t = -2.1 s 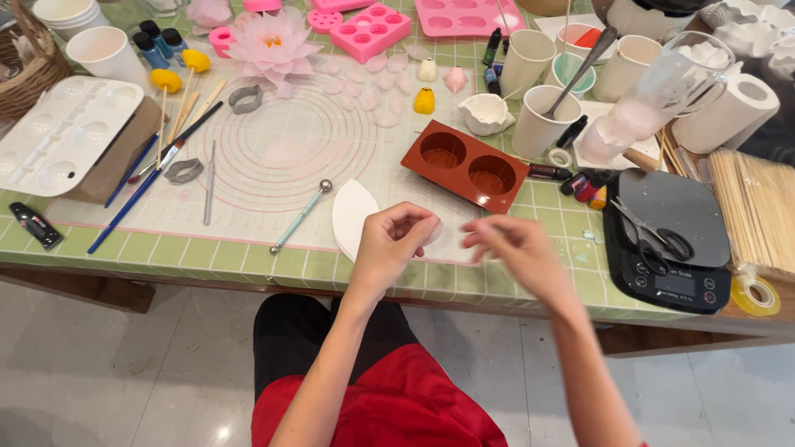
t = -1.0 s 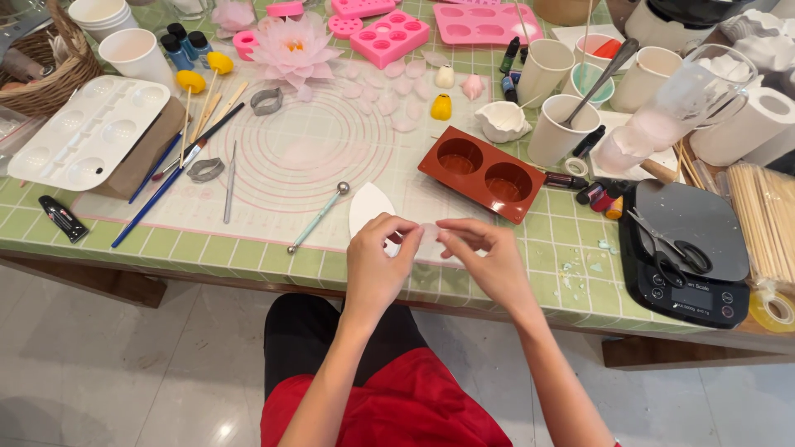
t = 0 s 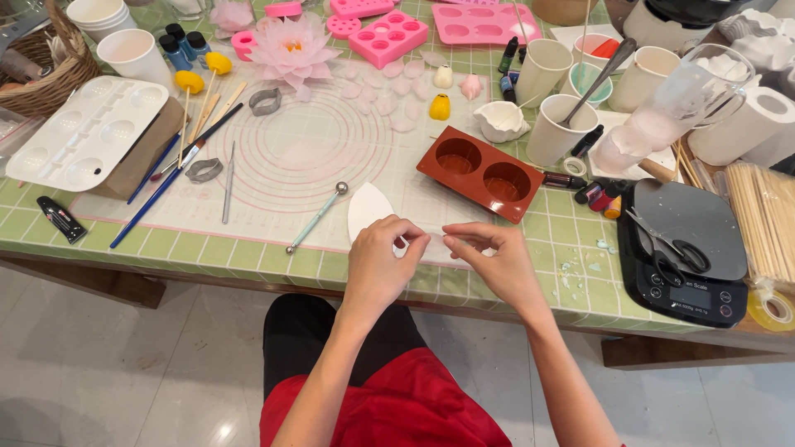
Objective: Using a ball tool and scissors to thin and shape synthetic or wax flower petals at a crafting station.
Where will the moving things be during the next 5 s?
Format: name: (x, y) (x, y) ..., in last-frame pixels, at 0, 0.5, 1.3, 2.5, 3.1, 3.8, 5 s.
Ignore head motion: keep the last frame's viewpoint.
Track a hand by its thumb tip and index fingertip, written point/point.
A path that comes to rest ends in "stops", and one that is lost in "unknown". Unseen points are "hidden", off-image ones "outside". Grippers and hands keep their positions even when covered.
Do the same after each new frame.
left hand: (427, 238)/(419, 242) (434, 239)/(424, 237) (431, 237)/(426, 238) (438, 233)/(436, 240) (438, 234)/(435, 240) (434, 222)/(434, 221) (434, 229)/(436, 226)
right hand: (449, 243)/(445, 231) (448, 240)/(445, 237) (452, 245)/(447, 226) (463, 239)/(452, 235) (461, 241)/(450, 240) (463, 240)/(456, 235) (441, 249)/(424, 254)

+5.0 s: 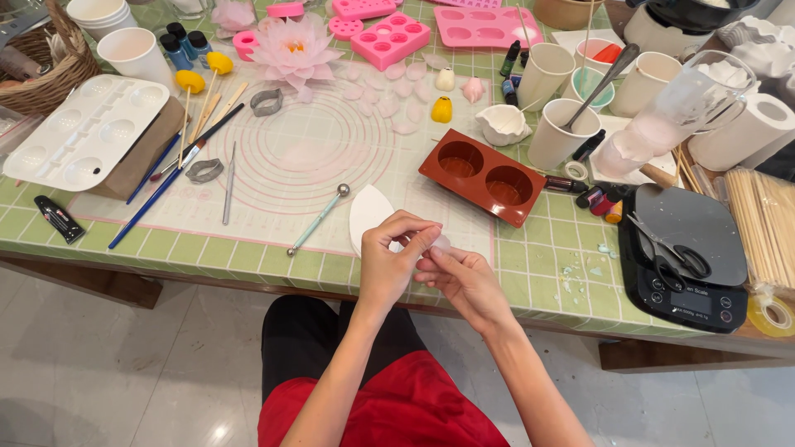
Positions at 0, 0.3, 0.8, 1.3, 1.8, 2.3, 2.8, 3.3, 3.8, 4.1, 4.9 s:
thin pale pink wax petal: (440, 242) (431, 240) (419, 236) (324, 91) (338, 92) (338, 104) stops
translucent pink wax sheet scrap: hidden hidden hidden hidden hidden hidden hidden hidden hidden (310, 151) (342, 115)
left hand: (435, 232)/(437, 228) (429, 227)/(432, 223) (419, 219)/(422, 212) (324, 82)/(325, 84) (337, 86)/(329, 82) (290, 126)/(302, 122) (290, 143)/(303, 135) (294, 153)/(304, 136) (300, 141)/(301, 136) (306, 147)/(302, 143) (343, 104)/(345, 103)
right hand: (441, 252)/(424, 256) (433, 254)/(419, 252) (434, 242)/(426, 234) (431, 230)/(423, 226) (422, 232)/(414, 230) (410, 234)/(407, 227) (398, 234)/(397, 228) (396, 233)/(396, 227) (397, 232)/(397, 227) (398, 232)/(398, 227) (410, 209)/(409, 193)

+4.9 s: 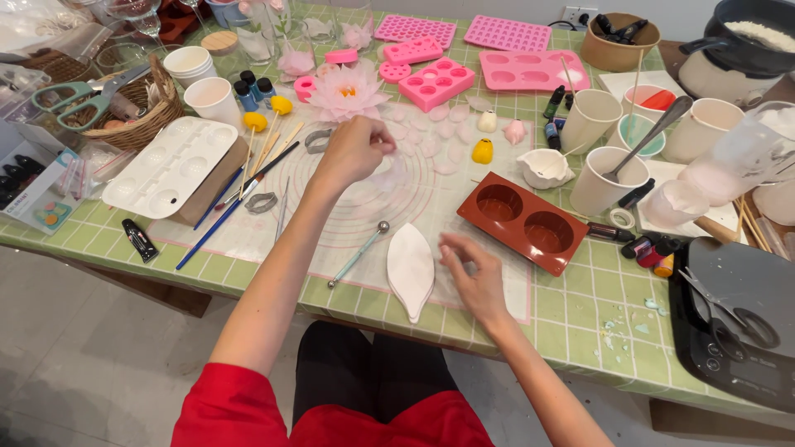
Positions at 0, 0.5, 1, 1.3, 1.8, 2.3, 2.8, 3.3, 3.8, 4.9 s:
translucent pink wax sheet scrap: (384, 160) (411, 161) (479, 236) (479, 240) (480, 236) (530, 240) (546, 229) (618, 210) (684, 196) hidden
left hand: (385, 151)/(387, 149) (410, 154)/(410, 136) (402, 188)/(403, 185) (405, 189)/(406, 188) (477, 227)/(476, 223) (526, 252)/(528, 238) (532, 229)/(540, 226) (497, 218)/(507, 189) (335, 180)/(347, 177) (341, 186)/(351, 183)
right hand: (444, 252)/(443, 236) (468, 187)/(457, 171) (481, 236)/(464, 208) (480, 222)/(466, 224) (489, 214)/(466, 211) (534, 227)/(515, 215) (572, 226)/(533, 219) (632, 209)/(638, 189) (692, 188)/(704, 189) (664, 167)/(661, 162)

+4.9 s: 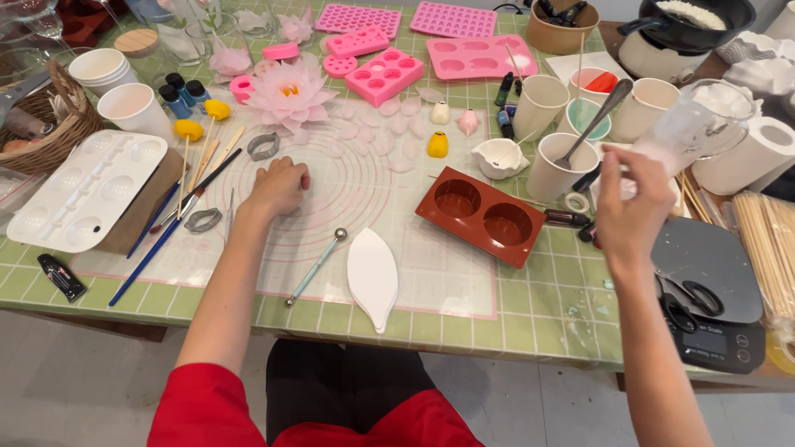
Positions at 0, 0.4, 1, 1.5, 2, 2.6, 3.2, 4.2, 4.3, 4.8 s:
thin pale pink wax petal: hidden hidden hidden (309, 189) (301, 191) (313, 258) (374, 282) (375, 298) stops
left hand: (293, 193)/(304, 188) (302, 193)/(303, 187) (298, 188)/(305, 186) (299, 190)/(301, 188) (298, 189)/(299, 183) (306, 244)/(305, 243) (376, 283)/(371, 276) (374, 307)/(371, 299) (376, 315)/(375, 302) (371, 315)/(373, 306)
right hand: (612, 157)/(608, 151) (541, 193)/(539, 182) (522, 235)/(517, 225) (529, 244)/(524, 232) (410, 315)/(403, 276) (388, 316)/(382, 302) (408, 212)/(406, 220) (406, 233)/(406, 241) (404, 236)/(404, 244) (402, 248)/(404, 254)

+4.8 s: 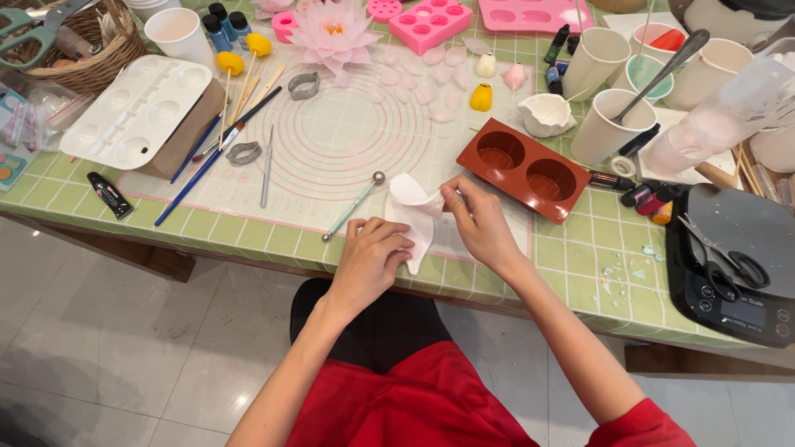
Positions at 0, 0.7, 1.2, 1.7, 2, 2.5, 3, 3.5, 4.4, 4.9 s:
white leaf-shaped silicone veiner mold: (414, 217) (406, 220) (405, 221) (409, 219) (407, 216) (412, 208) stops
left hand: (405, 256)/(408, 247) (387, 243)/(391, 230) (378, 245)/(389, 233) (410, 276)/(409, 257) (412, 271)/(412, 259) (416, 253)/(411, 232) (419, 246)/(407, 225) (422, 229)/(416, 227) (403, 231)/(402, 224) (394, 220)/(401, 216)
right hand: (444, 190)/(443, 198) (424, 251)/(421, 237) (423, 272)/(420, 251) (430, 269)/(425, 242) (444, 255)/(419, 238) (437, 243)/(430, 230) (434, 243)/(426, 224) (432, 239)/(438, 211) (435, 234)/(428, 217) (426, 241)/(422, 210)

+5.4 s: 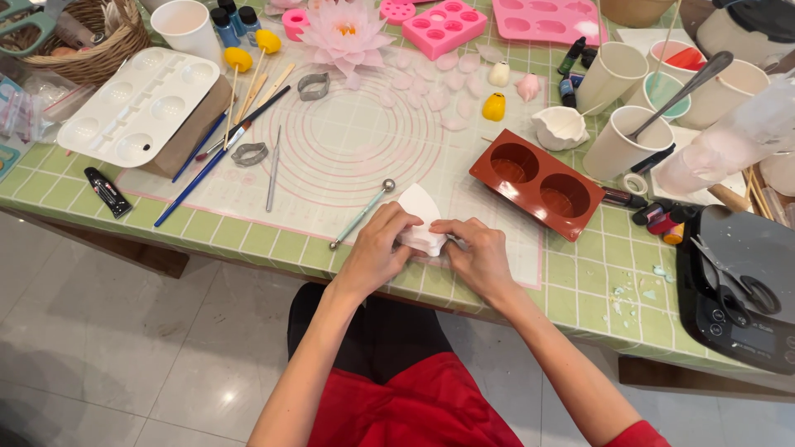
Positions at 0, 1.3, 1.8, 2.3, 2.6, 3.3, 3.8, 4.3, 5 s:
left hand: (414, 249)/(417, 225) (410, 242)/(417, 233) (413, 238)/(413, 238) (420, 242)/(410, 239) (419, 244)/(419, 231) (415, 246)/(411, 231) (423, 243)/(416, 228) (413, 239)/(417, 234) (420, 290)/(422, 274)
right hand: (451, 246)/(435, 227) (448, 247)/(432, 229) (444, 247)/(431, 232) (431, 257)/(428, 232) (424, 228)/(431, 222) (422, 228)/(428, 224) (429, 216)/(424, 211) (427, 256)/(428, 240) (473, 258)/(466, 244)

